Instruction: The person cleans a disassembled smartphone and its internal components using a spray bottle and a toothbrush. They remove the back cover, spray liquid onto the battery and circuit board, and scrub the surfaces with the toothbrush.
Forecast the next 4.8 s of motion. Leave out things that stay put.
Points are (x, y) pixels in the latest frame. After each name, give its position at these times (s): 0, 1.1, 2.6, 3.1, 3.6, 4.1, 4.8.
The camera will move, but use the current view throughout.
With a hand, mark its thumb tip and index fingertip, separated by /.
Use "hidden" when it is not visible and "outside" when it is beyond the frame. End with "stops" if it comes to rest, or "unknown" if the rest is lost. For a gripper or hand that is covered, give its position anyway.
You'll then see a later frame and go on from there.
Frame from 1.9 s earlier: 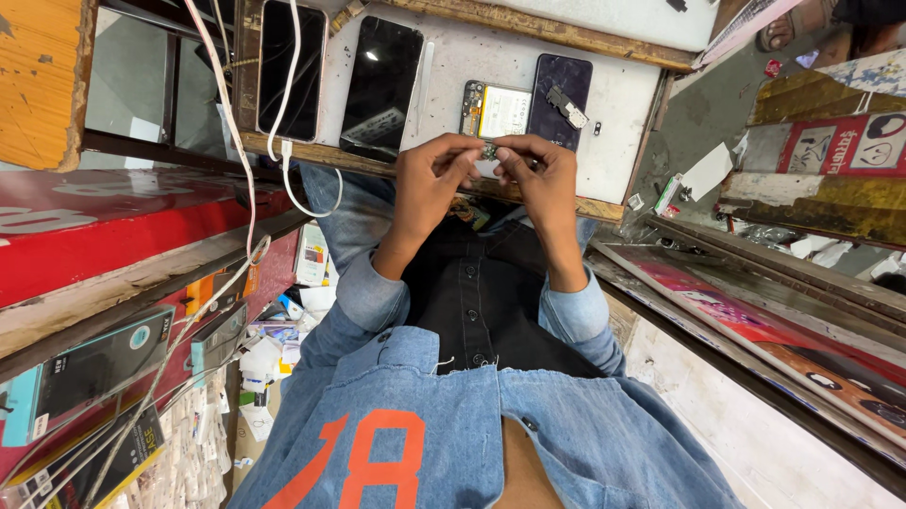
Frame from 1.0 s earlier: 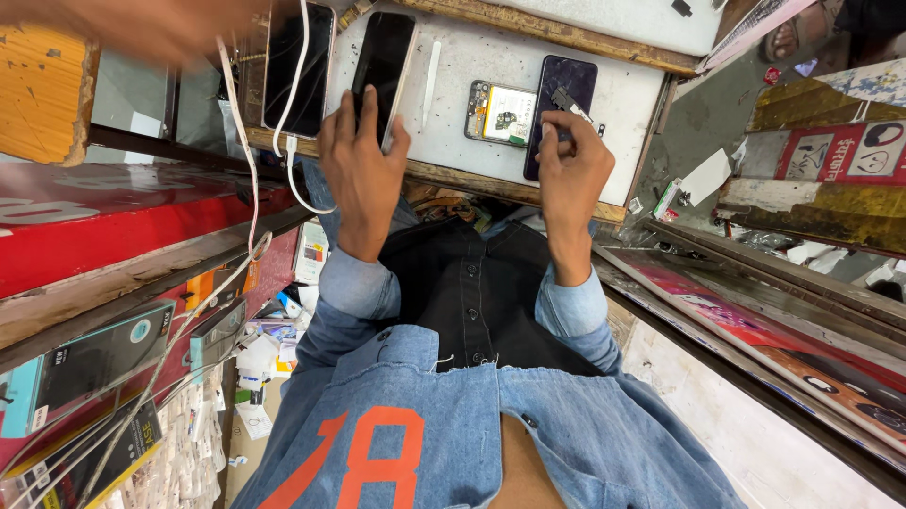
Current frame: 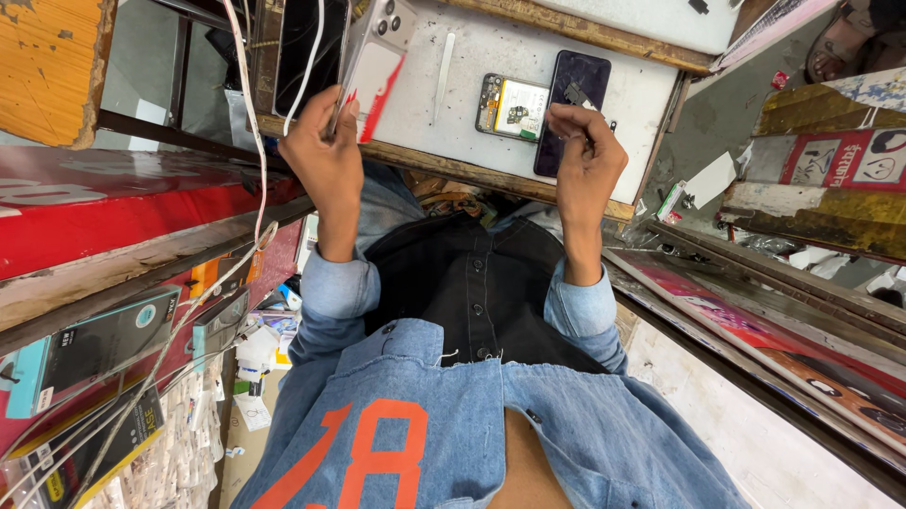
smartphone with white and red back: (374, 71) (402, 65) (382, 69) stops
white toothbrush: hidden hidden hidden hidden hidden (654, 105) (484, 147)
left hand: (355, 104)/(343, 88) (419, 110)/(398, 83) (401, 126)/(407, 117) (403, 125)/(409, 115) (404, 131)/(413, 122) (433, 145)/(426, 113) (466, 170)/(468, 155)
right hand: (578, 131)/(558, 109) (589, 138)/(573, 120) unknown

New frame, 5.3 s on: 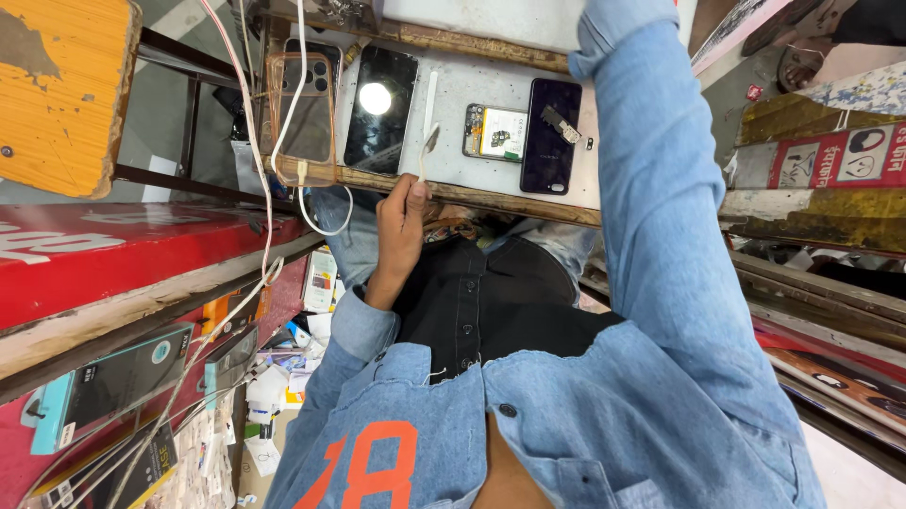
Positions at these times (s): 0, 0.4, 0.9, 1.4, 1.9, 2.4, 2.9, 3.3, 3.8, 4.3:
small green circuit board: (500, 139) (500, 139) (500, 139) (500, 139) (500, 139) (500, 139) (500, 139) (500, 139) (497, 142) (510, 156)
white toothbrush: (422, 170) (408, 160) (466, 197) (590, 180) (616, 191) (600, 188) (479, 176) (404, 183) (434, 182) (483, 181)
clear spray bottle: hidden hidden (587, 182) (647, 213) (653, 210) (660, 197) hidden hidden hidden hidden
left hand: (423, 182)/(428, 194) (405, 175)/(420, 194) (465, 172)/(486, 186) (578, 191)/(579, 214) (602, 201)/(594, 224) (585, 196)/(584, 221) (470, 194)/(484, 208) (416, 193)/(410, 182) (432, 195)/(432, 198) (472, 193)/(472, 175)

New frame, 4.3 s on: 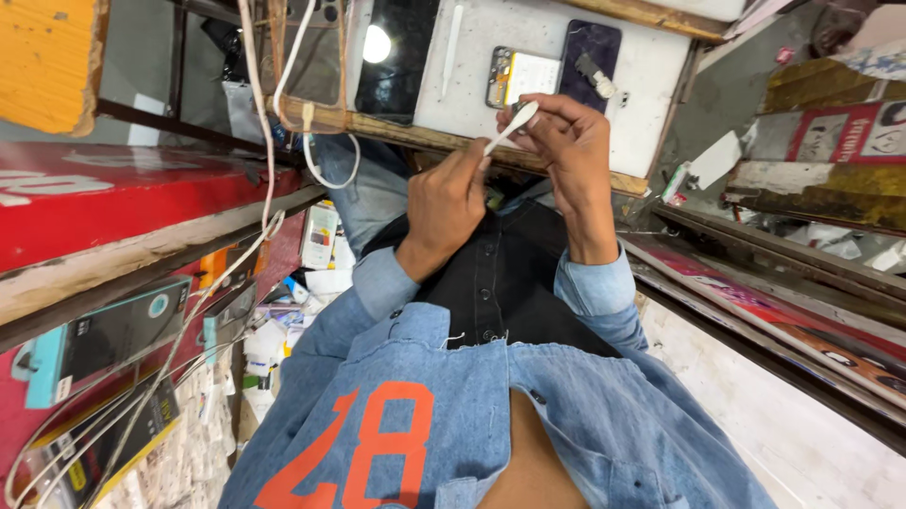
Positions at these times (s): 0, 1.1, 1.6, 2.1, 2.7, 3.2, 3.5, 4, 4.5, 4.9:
small green circuit board: (521, 119) (532, 119) (501, 119) (515, 118) (541, 103) (535, 110) (540, 98) (539, 106) (533, 119) (547, 126)
white toothbrush: (494, 143) (499, 123) (452, 111) (509, 124) (527, 112) (531, 102) (535, 133) (527, 135) (524, 145) (500, 148)
left hand: (482, 155)/(483, 136) (484, 144)/(490, 118) (499, 131)/(499, 133) (500, 141)/(506, 119) (514, 166)/(525, 107) (512, 162)/(528, 99) (513, 181)/(540, 122) (503, 183)/(537, 127) (498, 185)/(533, 133) (491, 185)/(518, 134)
right hand: (529, 113)/(521, 98) (547, 118)/(540, 103) (518, 129)/(520, 100) (529, 115)/(521, 96) (547, 114)/(554, 89) (546, 117)/(549, 101) (558, 112)/(558, 95) (555, 118)/(557, 93) (554, 123)/(550, 106) (563, 127)/(553, 114)

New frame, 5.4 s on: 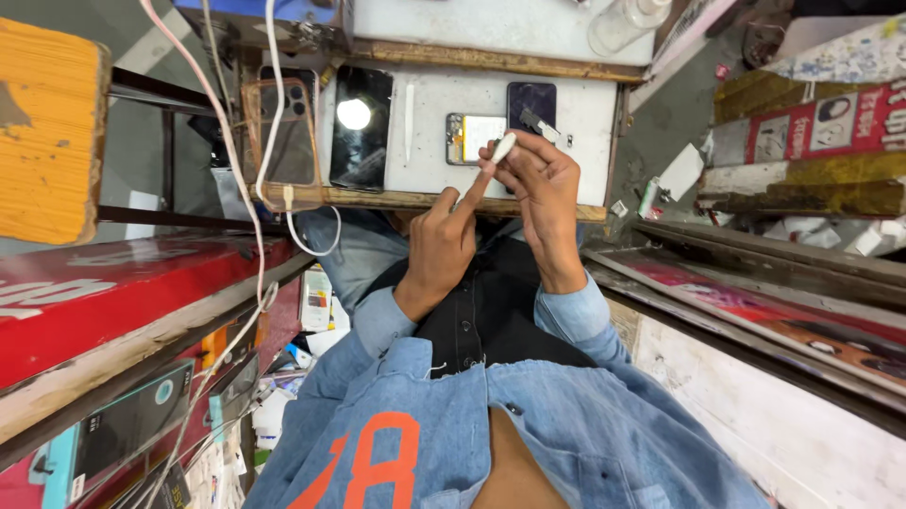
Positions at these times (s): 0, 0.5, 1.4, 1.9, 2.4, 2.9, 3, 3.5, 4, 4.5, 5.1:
small green circuit board: (497, 146) (501, 165) (501, 164) (524, 164) (515, 167) (489, 180) (488, 184) (501, 171) (495, 164) (497, 168) (507, 158)
white toothbrush: (487, 171) (469, 171) (492, 183) (502, 175) (495, 163) (457, 172) (459, 176) (462, 199) (481, 188) stops
left hand: (464, 210)/(482, 165) (457, 206)/(477, 160) (466, 212)/(489, 171) (478, 213)/(504, 168) (480, 209)/(501, 163) (478, 191)/(470, 168) (480, 193)/(474, 180) (475, 212)/(473, 176) (470, 213)/(472, 172) (467, 199)/(468, 162) (471, 204)/(473, 175)
right hand: (511, 153)/(504, 137) (514, 162)/(512, 147) (509, 166)/(515, 151) (521, 163)/(559, 133) (522, 172)/(548, 141) (504, 182)/(509, 164) (496, 183)/(498, 168) (507, 172)/(501, 156) (504, 173)/(503, 152) (506, 174)/(506, 159) (509, 165)/(513, 145)

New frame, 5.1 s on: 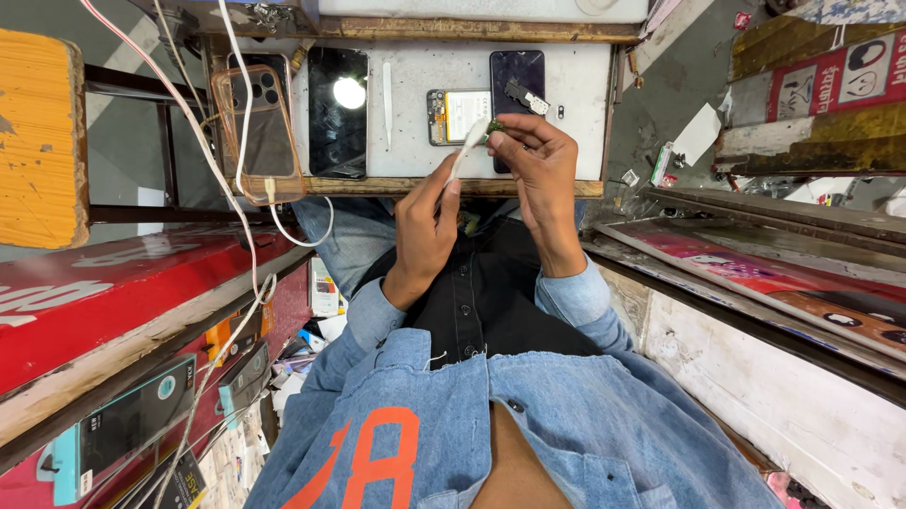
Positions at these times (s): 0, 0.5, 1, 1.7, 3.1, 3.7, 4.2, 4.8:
small green circuit board: (494, 129) (483, 136) (486, 129) (494, 137) (480, 144) (487, 143) (481, 137) (489, 145)
white toothbrush: (460, 160) (458, 155) (463, 161) (465, 161) (455, 141) (463, 150) (446, 146) (466, 160)
left hand: (457, 181)/(457, 149) (450, 176)/(449, 139) (453, 181)/(451, 142) (458, 183)/(457, 146) (449, 167)/(446, 129) (453, 174)/(453, 140) (444, 172)/(443, 136) (455, 178)/(454, 142)
right hand: (496, 136)/(499, 114) (488, 142)/(489, 123) (497, 134)/(493, 118) (502, 131)/(499, 118) (491, 143)/(487, 130) (484, 147)/(495, 112) (487, 147)/(496, 123) (486, 146)/(494, 114)

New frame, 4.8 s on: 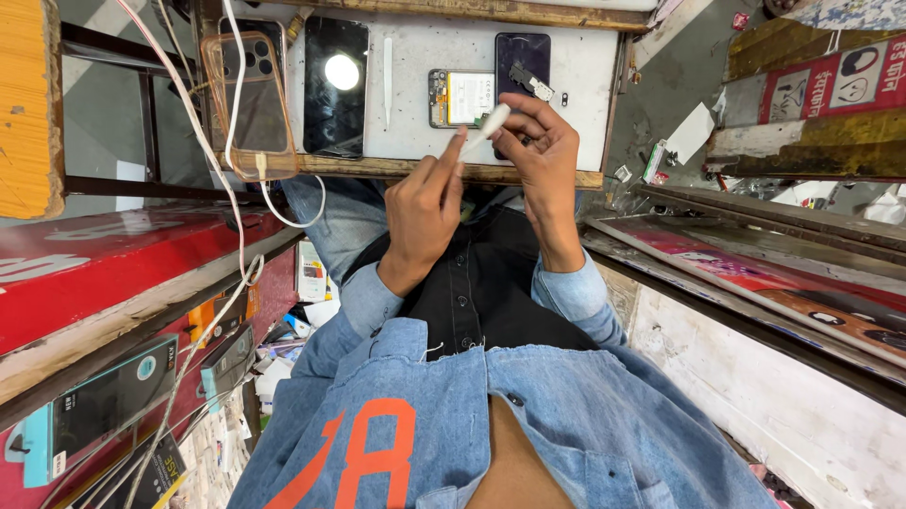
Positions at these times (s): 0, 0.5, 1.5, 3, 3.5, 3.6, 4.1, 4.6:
small green circuit board: (494, 130) (489, 127) (542, 110) (526, 100) (541, 121) (549, 120) (548, 110) (508, 85)
white toothbrush: (471, 144) (464, 137) (405, 123) (409, 121) stops
left hand: (459, 162)/(460, 124) (451, 160)/(453, 126) (405, 141)/(398, 119) (408, 143)/(401, 122) stops
right hand: (491, 131)/(501, 98) (493, 131)/(499, 118) (556, 100)/(543, 102) (533, 106)/(539, 83) (553, 125)/(558, 113) (557, 126)/(564, 116) (556, 117)/(565, 113) (520, 94)/(527, 83)

